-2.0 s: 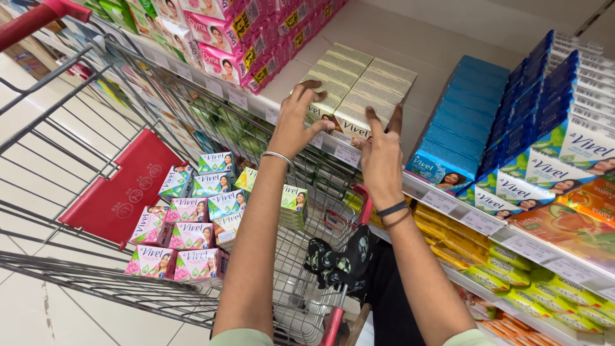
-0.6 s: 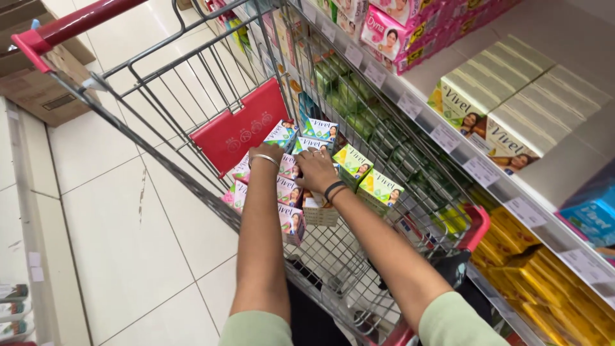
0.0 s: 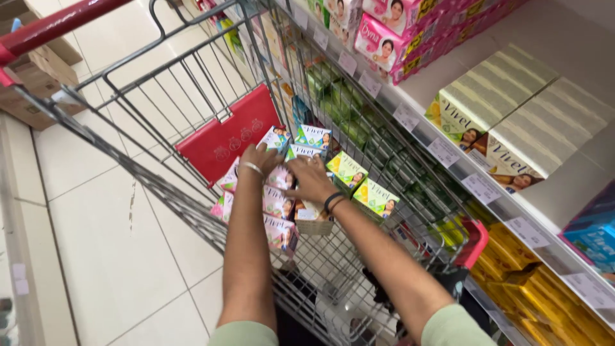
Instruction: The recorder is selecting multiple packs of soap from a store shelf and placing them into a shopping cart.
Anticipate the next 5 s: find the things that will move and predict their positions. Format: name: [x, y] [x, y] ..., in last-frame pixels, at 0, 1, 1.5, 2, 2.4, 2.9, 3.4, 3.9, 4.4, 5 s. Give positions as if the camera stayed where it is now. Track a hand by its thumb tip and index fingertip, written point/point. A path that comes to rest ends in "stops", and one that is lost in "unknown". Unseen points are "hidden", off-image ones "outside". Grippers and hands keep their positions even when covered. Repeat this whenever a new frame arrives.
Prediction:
pink Vivel soap multipack: [281, 179] [402, 262] [404, 261] [422, 257] [411, 259] [407, 249] [389, 234] [396, 241] [408, 257] [414, 239]
black floral cloth: [423, 284] [410, 312] [464, 294] [446, 272] [423, 275] [423, 272] [415, 289] [409, 285] [420, 291] [420, 278]
left hand: [272, 163]/[278, 159] [365, 253]/[372, 195] [388, 260]/[382, 211] [390, 251]/[384, 202] [384, 251]/[380, 200] [407, 227]/[364, 170] [374, 184]/[357, 151] [382, 193]/[363, 156] [389, 198]/[391, 177] [392, 196]/[372, 174]
right hand: [285, 196]/[284, 165] [416, 292]/[418, 272] [413, 244]/[417, 229] [440, 222]/[442, 210] [443, 209]/[427, 192] [430, 210]/[427, 196] [405, 216]/[395, 197] [401, 228]/[387, 216] [430, 213]/[391, 206] [429, 209]/[436, 193]

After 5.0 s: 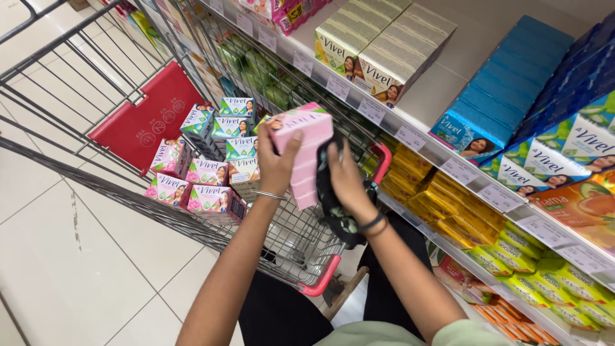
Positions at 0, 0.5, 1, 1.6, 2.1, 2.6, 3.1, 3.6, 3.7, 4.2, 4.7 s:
pink Vivel soap multipack: [304, 152] [318, 171] [314, 169] [327, 182] [314, 180] [304, 167] [308, 166] [320, 171] [331, 161] [372, 171] [420, 100]
black floral cloth: [336, 197] [353, 192] [350, 211] [358, 195] [344, 181] [342, 200] [368, 216] [407, 257] stops
left hand: [299, 134]/[283, 122] [313, 144]/[306, 134] [335, 156]/[287, 134] [326, 196]/[320, 141] [301, 148]/[310, 128] [274, 135]/[282, 122] [280, 132]/[283, 124] [285, 152]/[315, 113] [331, 176]/[317, 108] [375, 222]/[391, 112] [384, 186]/[370, 102]
right hand: [338, 142]/[347, 131] [345, 134]/[348, 111] [339, 161]/[342, 144] [347, 130]/[334, 113] [343, 126]/[318, 131] [338, 171]/[342, 154] [349, 184]/[360, 171] [345, 174]/[331, 171] [358, 173]/[345, 166] [413, 168]/[361, 144] [436, 168]/[455, 118]

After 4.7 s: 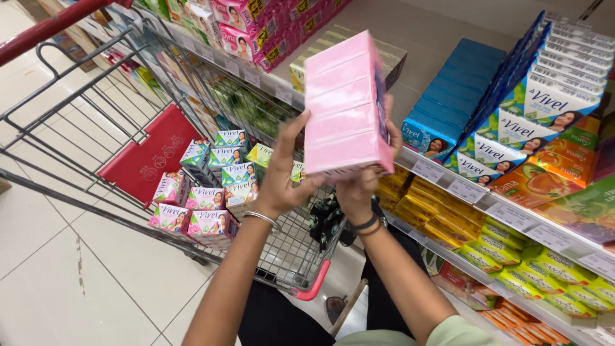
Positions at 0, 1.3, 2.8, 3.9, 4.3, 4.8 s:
pink Vivel soap multipack: [346, 108] [287, 127] [281, 169] stops
left hand: [326, 177]/[308, 113] [279, 178]/[237, 128] [247, 145]/[280, 143] stops
right hand: [367, 159]/[382, 120] [305, 172]/[307, 157] [279, 194]/[292, 158] [302, 182]/[298, 161] unknown

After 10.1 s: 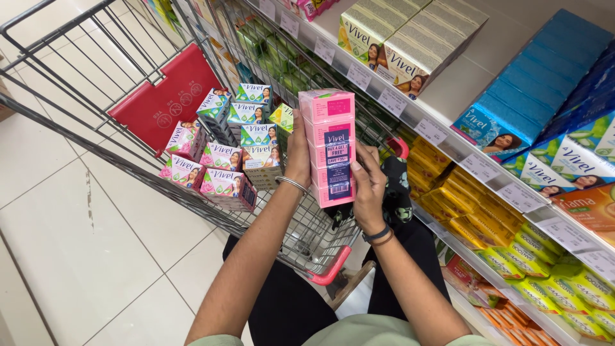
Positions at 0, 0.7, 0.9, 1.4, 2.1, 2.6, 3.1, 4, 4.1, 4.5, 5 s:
pink Vivel soap multipack: [330, 148] [330, 148] [330, 148] [331, 148] [330, 148] [343, 137] [394, 131] [498, 69] [503, 64] [481, 61] [463, 66]
left hand: [295, 113]/[328, 119] [294, 112]/[329, 119] [294, 112]/[329, 119] [294, 112]/[329, 121] [294, 113]/[329, 119] [312, 120]/[311, 100] [361, 127]/[349, 90] [475, 102]/[492, 58] [484, 92]/[501, 50] [475, 83]/[479, 45] [440, 85]/[462, 55]
right hand: [354, 163]/[351, 141] [353, 163]/[352, 142] [353, 163]/[352, 142] [353, 163]/[352, 142] [353, 163]/[352, 142] [342, 171]/[369, 129] [394, 161]/[448, 125] [474, 123]/[540, 97] [487, 109]/[548, 87] [488, 82]/[529, 72] [469, 94]/[507, 82]

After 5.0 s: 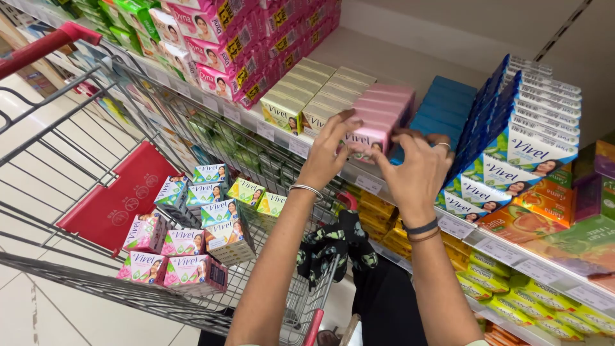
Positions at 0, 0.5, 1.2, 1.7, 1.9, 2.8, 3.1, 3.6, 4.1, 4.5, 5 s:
black floral cloth: [334, 248] [334, 248] [334, 248] [334, 248] [334, 248] [334, 248] [303, 252] [305, 255] [292, 229] [327, 231] [321, 233]
pink Vivel soap multipack: [194, 273] [194, 273] [194, 273] [194, 273] [194, 273] [194, 273] [191, 278] [200, 270] [289, 251] [296, 249] [291, 253]
cream and brown Vivel soap multipack: [338, 99] [338, 99] [340, 103] [337, 107] [335, 107] [330, 114] stops
left hand: [351, 144]/[359, 121] [363, 159]/[372, 136] [334, 137]/[347, 120] [301, 114]/[284, 89] [301, 116]/[282, 102] [238, 195]/[231, 179] [195, 259]/[197, 248] [197, 255]/[193, 250] [296, 271]/[273, 240] [295, 269]/[289, 240] [293, 263]/[289, 234]
right hand: [371, 150]/[395, 137] [379, 162]/[381, 138] [365, 160]/[373, 131] [321, 145]/[329, 111] [322, 143]/[326, 112] [260, 222]/[262, 205] [316, 261]/[315, 246] [321, 239]/[321, 239] [309, 220]/[304, 210] [310, 243]/[311, 236] [295, 246]/[286, 236]

